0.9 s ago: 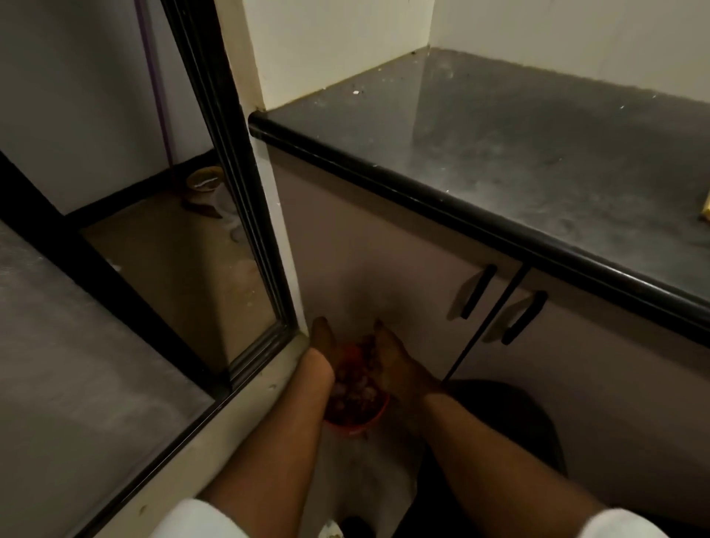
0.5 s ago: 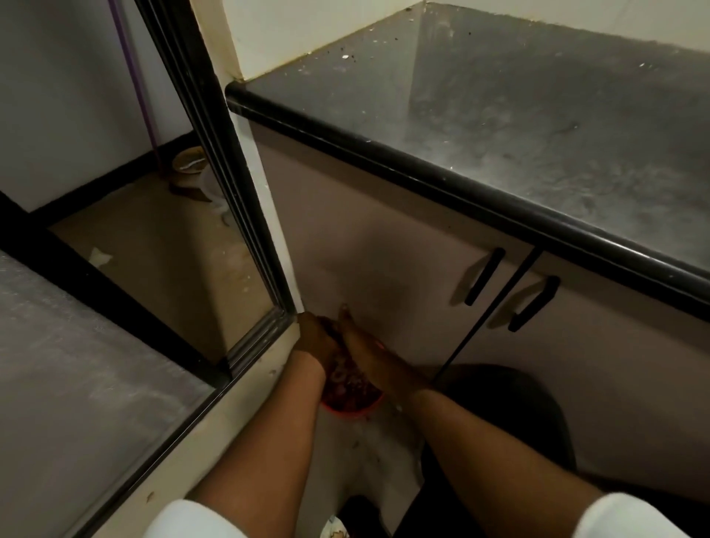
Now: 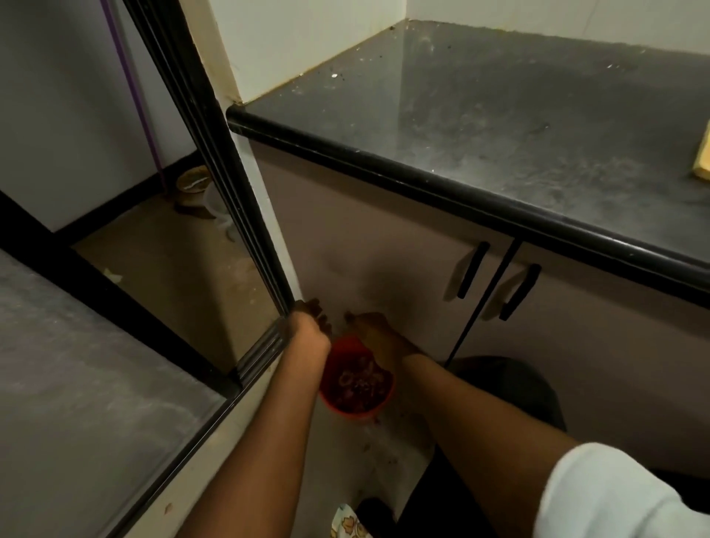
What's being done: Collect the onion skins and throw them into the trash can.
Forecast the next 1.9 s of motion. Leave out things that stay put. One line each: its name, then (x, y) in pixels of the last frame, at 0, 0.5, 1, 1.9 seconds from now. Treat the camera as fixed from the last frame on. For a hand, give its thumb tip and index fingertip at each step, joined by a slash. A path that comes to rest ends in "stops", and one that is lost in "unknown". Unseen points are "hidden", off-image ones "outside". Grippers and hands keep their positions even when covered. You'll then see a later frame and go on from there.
yellow cutting board with peeled onions: (704, 155) (704, 155) outside outside
left hand: (306, 306)/(307, 302) (455, 114)/(472, 80) outside outside/(681, 137)
right hand: (351, 319)/(347, 322) (554, 176)/(531, 194) outside outside

